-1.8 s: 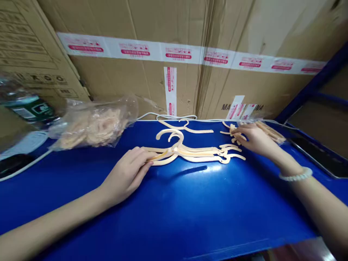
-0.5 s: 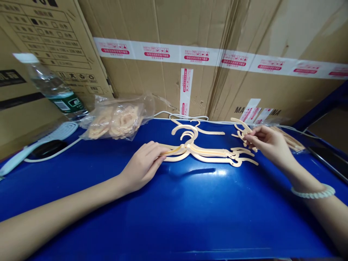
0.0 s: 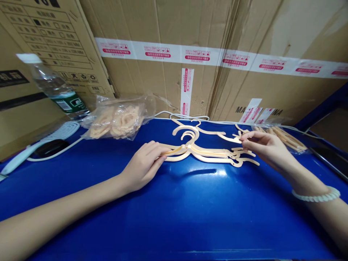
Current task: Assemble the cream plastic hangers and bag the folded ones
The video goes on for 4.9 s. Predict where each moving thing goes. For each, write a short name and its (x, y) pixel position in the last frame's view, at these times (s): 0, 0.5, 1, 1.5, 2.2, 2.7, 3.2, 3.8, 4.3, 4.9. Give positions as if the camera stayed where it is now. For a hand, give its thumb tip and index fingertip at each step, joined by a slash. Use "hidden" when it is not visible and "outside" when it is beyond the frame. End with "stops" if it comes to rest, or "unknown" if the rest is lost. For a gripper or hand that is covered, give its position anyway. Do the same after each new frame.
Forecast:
cream plastic hanger: (189, 146) (189, 147) (189, 150) (187, 152) (182, 139) (188, 159) (190, 155) (193, 150) stops
cream hooked hanger end piece: (234, 139) (245, 136) (242, 146) (241, 144) (249, 140) (242, 164) (240, 165) (240, 157) (248, 173) (241, 159)
left hand: (165, 155)/(172, 154) (165, 155)/(172, 154) (165, 156)/(172, 155) (166, 157)/(174, 155) (165, 155)/(172, 150) (163, 163)/(164, 164) (160, 157)/(162, 160) (163, 161)/(171, 155) stops
right hand: (240, 142)/(241, 141) (236, 148)/(236, 145) (229, 157)/(229, 157) (228, 156)/(231, 158) (243, 139)/(239, 141) (243, 164)/(244, 161) (242, 164)/(246, 164) (240, 155)/(245, 154) (243, 160)/(238, 139) (237, 160)/(231, 151)

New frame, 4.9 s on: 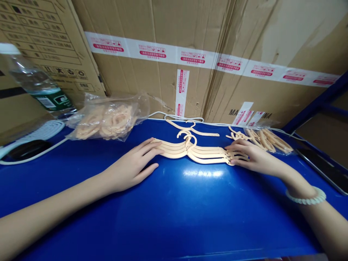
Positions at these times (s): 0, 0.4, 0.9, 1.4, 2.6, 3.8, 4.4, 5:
cream plastic hanger: (191, 128) (191, 128) (191, 128) (191, 128) (192, 129) (185, 145) (185, 151) (185, 151)
cream hooked hanger end piece: hidden hidden hidden hidden hidden hidden (243, 141) (246, 131)
left hand: (157, 163)/(165, 155) (157, 162)/(164, 156) (155, 158)/(158, 161) (158, 162)/(160, 163) (166, 190)/(171, 188) (158, 159)/(168, 149) (158, 164)/(170, 158) (158, 163)/(170, 157)
right hand: (230, 161)/(224, 152) (228, 159)/(223, 151) (226, 161)/(221, 152) (226, 161)/(220, 151) (214, 135)/(212, 137) (219, 159)/(225, 159) (241, 143)/(241, 142) (243, 136)/(251, 140)

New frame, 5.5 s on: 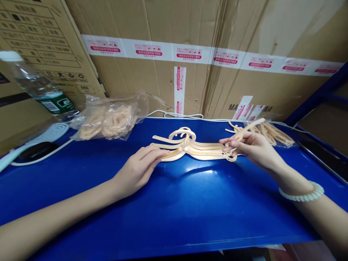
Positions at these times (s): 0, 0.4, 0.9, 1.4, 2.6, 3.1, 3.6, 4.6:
cream plastic hanger: (184, 146) (184, 147) (183, 149) (185, 150) (186, 147) (185, 154) (184, 160) (181, 166)
cream hooked hanger end piece: (243, 131) (242, 138) (235, 138) (240, 136) (251, 140) (239, 163) stops
left hand: (158, 159)/(170, 155) (158, 159)/(170, 154) (158, 158)/(172, 153) (159, 159)/(170, 155) (160, 160)/(166, 159) (162, 163)/(165, 164) (164, 166)/(166, 167) (162, 167)/(165, 167)
right hand: (227, 143)/(230, 144) (225, 148)/(227, 145) (224, 151)/(226, 151) (225, 146)/(231, 147) (251, 137)/(248, 137) (239, 146)/(239, 146) (238, 136)/(238, 131) (235, 129)/(239, 129)

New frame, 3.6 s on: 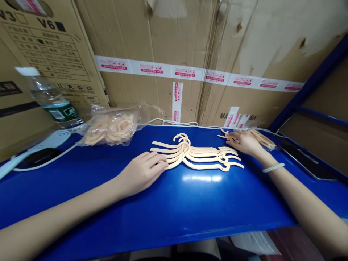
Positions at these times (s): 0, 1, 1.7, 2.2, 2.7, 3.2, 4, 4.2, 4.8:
cream plastic hanger: (185, 154) (185, 154) (185, 154) (184, 154) (187, 147) (188, 142) stops
cream plastic hanger: (183, 159) (182, 160) (183, 160) (183, 159) (187, 151) (189, 145) (189, 148) stops
bunch of cream plastic hangers: (185, 148) (185, 148) (185, 148) (184, 148) (187, 141) (188, 136) (189, 140) (188, 141) (188, 138)
cream hooked hanger end piece: (229, 165) (229, 165) (229, 165) (229, 166) (231, 152) (233, 148) (234, 152) (235, 154) (228, 153)
left hand: (164, 166)/(166, 168) (163, 168)/(165, 168) (163, 167)/(165, 168) (167, 176)/(173, 160) (173, 158)/(171, 142) (175, 150)/(174, 137) (179, 152)/(178, 139) (178, 152)/(177, 139) (178, 178)/(183, 176)
right hand: (228, 140)/(228, 136) (226, 134)/(229, 134) (215, 136)/(216, 131) (212, 148)/(210, 134) (203, 158)/(199, 141) (203, 151)/(200, 138) (203, 155)/(200, 142) (203, 155)/(200, 142) (223, 138)/(219, 137)

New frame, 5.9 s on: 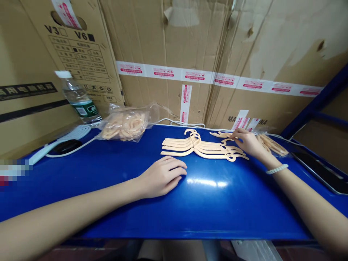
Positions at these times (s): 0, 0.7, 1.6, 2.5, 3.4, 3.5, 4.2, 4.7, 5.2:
cream plastic hanger: (194, 149) (194, 149) (193, 145) (209, 144) (208, 146) (207, 146) (206, 143) (209, 133) (197, 156)
cream hooked hanger end piece: (235, 157) (235, 157) (235, 148) (240, 151) (245, 155) (246, 155) (247, 163) (253, 164) (246, 165)
cream hooked hanger end piece: (228, 138) (183, 161) (165, 143) (163, 139) (164, 139) (164, 139) (157, 139) (160, 138) (155, 162)
left hand: (181, 175)/(187, 176) (187, 171)/(190, 164) (179, 152)/(174, 153) (172, 146)/(167, 146) (172, 145)/(166, 147) (172, 145)/(166, 148) (172, 145)/(164, 146) (182, 177)/(179, 182) (182, 194)/(190, 191)
right hand: (233, 137)/(228, 140) (195, 165)/(196, 166) (206, 151)/(206, 152) (215, 148)/(212, 148) (216, 151)/(212, 150) (215, 152)/(211, 150) (213, 154)/(207, 148) (216, 146)/(213, 139) (207, 163)/(207, 166)

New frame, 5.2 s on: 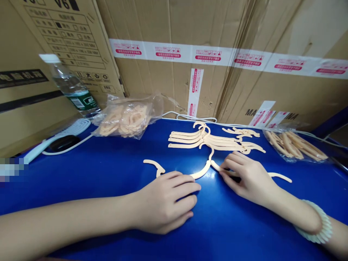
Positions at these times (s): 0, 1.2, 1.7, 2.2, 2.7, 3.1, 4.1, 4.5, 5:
cream hooked hanger end piece: (275, 175) (256, 158) (254, 159) (254, 157) (260, 157) stops
cream hooked hanger end piece: (158, 167) (161, 150) stops
cream hooked hanger end piece: (248, 132) (248, 132) (248, 132) (248, 132) (248, 132) (250, 133) (252, 130) (253, 128) (204, 169)
left hand: (191, 213)/(201, 208) (190, 202)/(196, 182) (189, 202)/(195, 182) (189, 201)/(196, 184) (190, 205)/(199, 193) (191, 205)/(199, 193) (190, 205)/(199, 193) (190, 205)/(200, 193) (191, 199)/(206, 167)
right hand: (223, 170)/(223, 173) (249, 160)/(250, 160) (247, 159)/(259, 165) (245, 157)/(259, 161) (263, 131)/(261, 128) (260, 140)/(252, 136) unknown

